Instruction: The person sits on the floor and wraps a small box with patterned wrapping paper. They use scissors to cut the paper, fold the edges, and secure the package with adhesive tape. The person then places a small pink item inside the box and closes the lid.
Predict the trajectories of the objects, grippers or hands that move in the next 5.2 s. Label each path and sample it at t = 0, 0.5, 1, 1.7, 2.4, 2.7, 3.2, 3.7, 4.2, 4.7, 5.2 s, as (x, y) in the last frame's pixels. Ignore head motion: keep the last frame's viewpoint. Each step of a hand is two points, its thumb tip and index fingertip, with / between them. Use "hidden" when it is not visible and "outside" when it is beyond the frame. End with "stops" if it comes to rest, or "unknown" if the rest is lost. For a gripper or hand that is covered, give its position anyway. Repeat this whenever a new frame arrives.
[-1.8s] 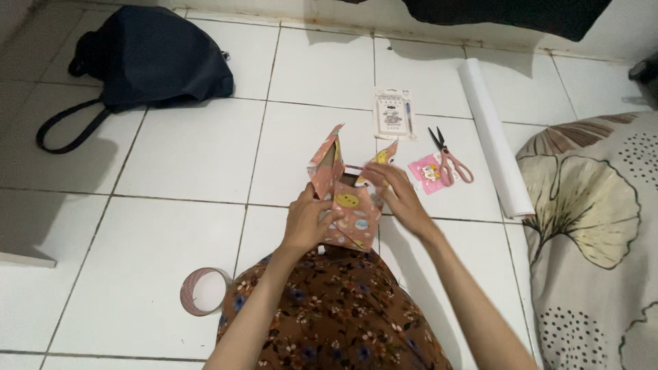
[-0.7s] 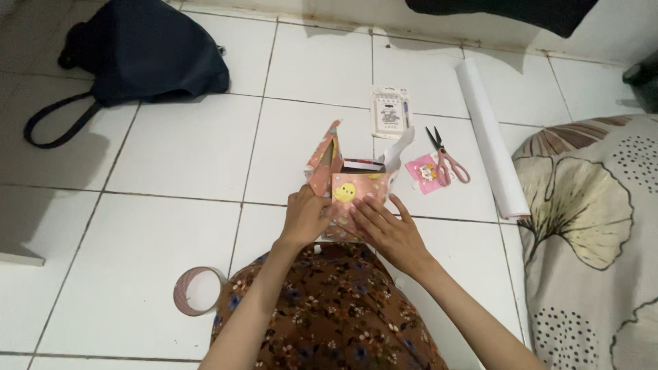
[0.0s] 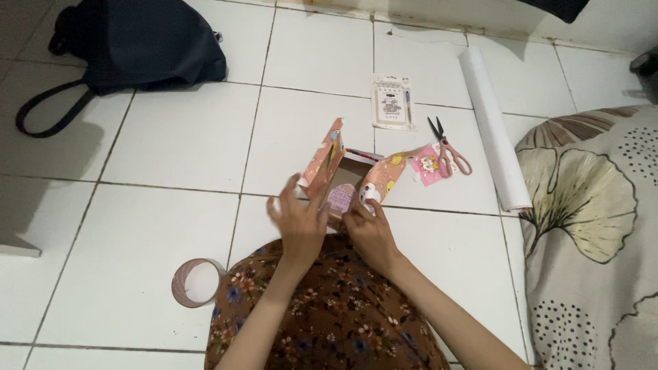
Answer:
small box wrapped in pink patterned paper: (350, 187) (347, 187) (348, 187) (325, 163) (321, 198) stops
roll of white tape: (197, 283) (197, 283) (197, 283) (197, 283) (197, 283) (203, 279) (330, 176) (322, 165) (350, 168) (356, 164) (347, 168)
left hand: (328, 203)/(323, 186) (328, 216)/(330, 222) (330, 217)/(327, 225) (324, 190)/(325, 188) (279, 228)/(285, 218) (205, 319)/(207, 295) (321, 176)/(323, 185) (324, 206)/(323, 164) (342, 195)/(341, 189) (349, 223)/(349, 203) (341, 205)/(338, 193)
right hand: (357, 229)/(348, 217) (349, 227)/(347, 219) (338, 231)/(344, 222) (358, 194)/(380, 161) (368, 235)/(383, 206) (363, 224)/(367, 202) (311, 221)/(333, 161) (333, 231)/(332, 203) (347, 240)/(390, 148) (375, 196)/(387, 148) (360, 203)/(388, 158)

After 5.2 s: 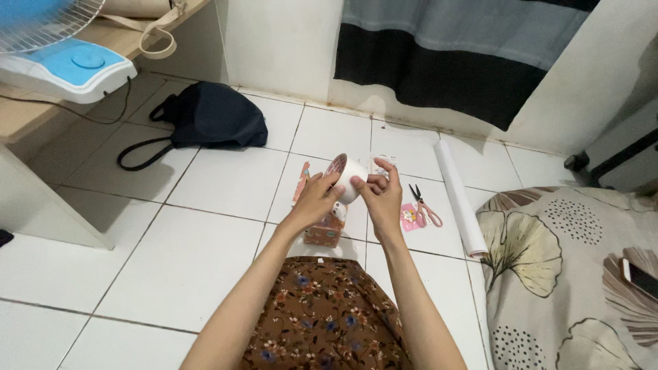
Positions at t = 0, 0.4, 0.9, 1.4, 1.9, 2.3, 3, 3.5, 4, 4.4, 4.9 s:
roll of white tape: (347, 178) (342, 172) (339, 175) (334, 175) (334, 179) (337, 175) (331, 177) (328, 183) (331, 189) (334, 188) (332, 194)
left hand: (342, 187)/(340, 184) (340, 181)/(339, 179) (340, 176)/(341, 171) (336, 179)/(338, 172) (335, 168)/(336, 178) (343, 178)/(321, 146) (342, 166)/(336, 168) (339, 169)/(333, 173) (336, 174)/(340, 176) (341, 176)/(342, 175) (341, 181)/(341, 183)
right hand: (353, 180)/(371, 162) (348, 188)/(354, 169) (350, 182)/(358, 169) (347, 182)/(349, 168) (347, 175)/(348, 172) (345, 178)/(351, 167) (341, 171)/(346, 170) (340, 172)/(345, 174) (346, 179)/(348, 177) (361, 190)/(356, 181) (345, 182)/(352, 181)

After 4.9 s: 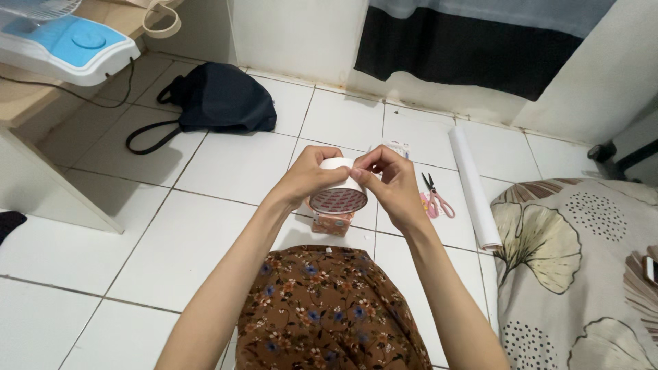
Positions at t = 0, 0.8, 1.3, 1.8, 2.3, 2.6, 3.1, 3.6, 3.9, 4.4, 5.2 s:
small box wrapped in pink patterned paper: (331, 221) (331, 221) (331, 221) (331, 221) (321, 186) (325, 178) (402, 166) (531, 252) (650, 340) outside outside
roll of white tape: (338, 186) (329, 192) (292, 181) (226, 249) (239, 243) (239, 243) (239, 243) (239, 243) (239, 243) hidden hidden
left hand: (347, 171)/(348, 173) (338, 180)/(336, 183) (298, 182)/(293, 173) (227, 265)/(231, 253) (316, 224)/(326, 210) (323, 226)/(322, 218) (384, 207)/(383, 187) (518, 262)/(530, 242) (618, 329)/(637, 317) outside/(639, 369) outside/(628, 368)
right hand: (352, 173)/(360, 172) (349, 177)/(356, 177) (380, 170)/(383, 173) (404, 187)/(377, 173) (387, 199)/(375, 196) (361, 208)/(359, 201) (405, 205)/(417, 192) (545, 283)/(557, 262) (639, 349)/(651, 337) outside outside

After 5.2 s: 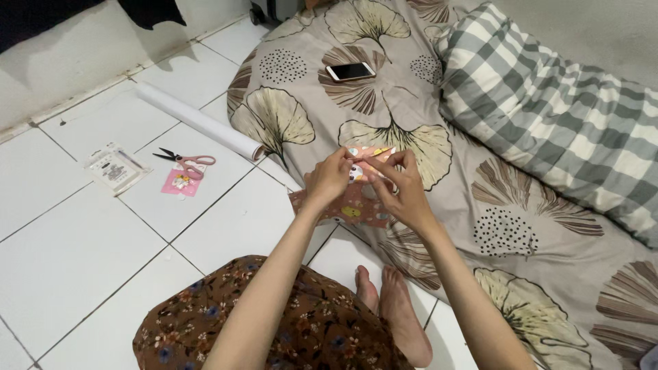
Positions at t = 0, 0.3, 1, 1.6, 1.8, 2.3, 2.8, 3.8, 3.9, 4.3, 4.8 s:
small box wrapped in pink patterned paper: (355, 191) (353, 199) (340, 215) (345, 226) (347, 228) (349, 230) (337, 216) (319, 190) (312, 189) (303, 186) (301, 186)
left hand: (350, 161)/(349, 160) (352, 160)/(345, 154) (347, 172)/(350, 168) (354, 177)/(355, 174) (355, 177)/(358, 172) (359, 165)/(357, 163) (347, 151)/(345, 147) (322, 139)/(320, 138) (318, 137)/(316, 137) (309, 134)/(306, 135) (306, 130)/(304, 132)
right hand: (369, 180)/(367, 161) (360, 192)/(383, 148) (378, 181)/(375, 168) (367, 208)/(362, 177) (366, 209)/(363, 176) (367, 193)/(363, 171) (355, 179)/(349, 156) (331, 168)/(327, 144) (328, 163)/(321, 141) (320, 163)/(315, 139) (317, 161)/(312, 134)

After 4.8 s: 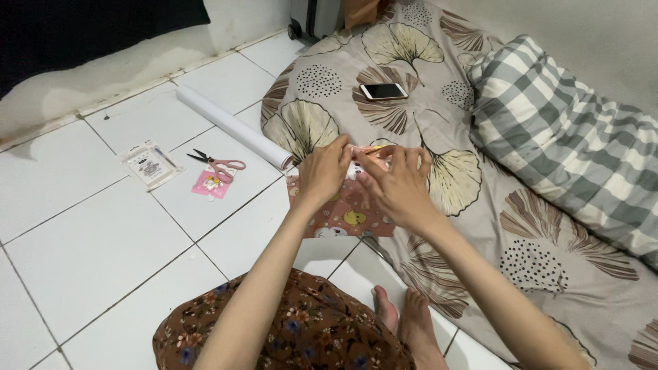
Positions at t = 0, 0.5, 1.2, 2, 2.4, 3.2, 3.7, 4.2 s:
small box wrapped in pink patterned paper: (345, 199) (345, 197) (338, 193) (335, 193) (335, 193) (337, 218) (336, 216) (329, 210)
left hand: (350, 146)/(346, 148) (350, 144)/(346, 147) (344, 140)/(342, 139) (332, 146)/(333, 135) (325, 165)/(341, 149) (333, 210)/(350, 197) (326, 208)/(328, 186) (330, 211)/(310, 195)
right hand: (360, 177)/(356, 150) (358, 185)/(362, 149) (349, 149)/(360, 124) (408, 146)/(404, 139) (397, 161)/(383, 154) (356, 214)/(378, 191) (340, 218)/(367, 182) (336, 210)/(361, 177)

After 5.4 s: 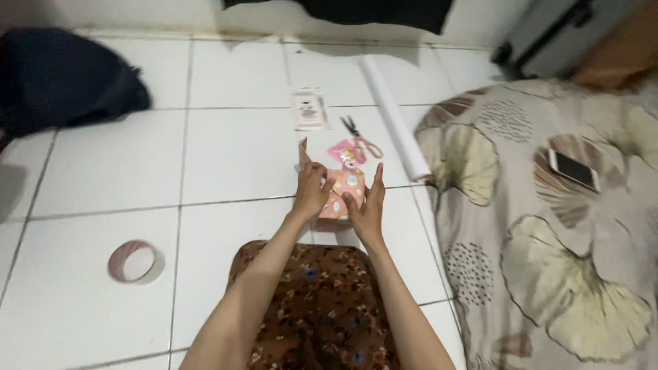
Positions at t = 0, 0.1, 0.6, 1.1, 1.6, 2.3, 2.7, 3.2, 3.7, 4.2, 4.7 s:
small box wrapped in pink patterned paper: (338, 197) (329, 197) (321, 197) (347, 204) (351, 210) (348, 210) (352, 215) (350, 199) (352, 194) (347, 195) (337, 213)
left hand: (334, 181)/(327, 177) (320, 181)/(312, 175) (312, 179)/(308, 170) (346, 196)/(334, 172) (345, 192)/(342, 187) (352, 196)/(349, 177) (347, 202)/(351, 184) (359, 208)/(359, 207) (337, 215)/(348, 214) (319, 192)/(311, 189) (320, 223)/(315, 207)
right hand: (344, 193)/(383, 165) (333, 190)/(369, 161) (334, 189)/(368, 165) (358, 184)/(381, 161) (363, 183)/(397, 164) (355, 207)/(400, 175) (351, 211)/(402, 181) (371, 201)/(417, 184) (426, 195)/(457, 197) (403, 210)/(414, 203) (369, 211)/(414, 170)

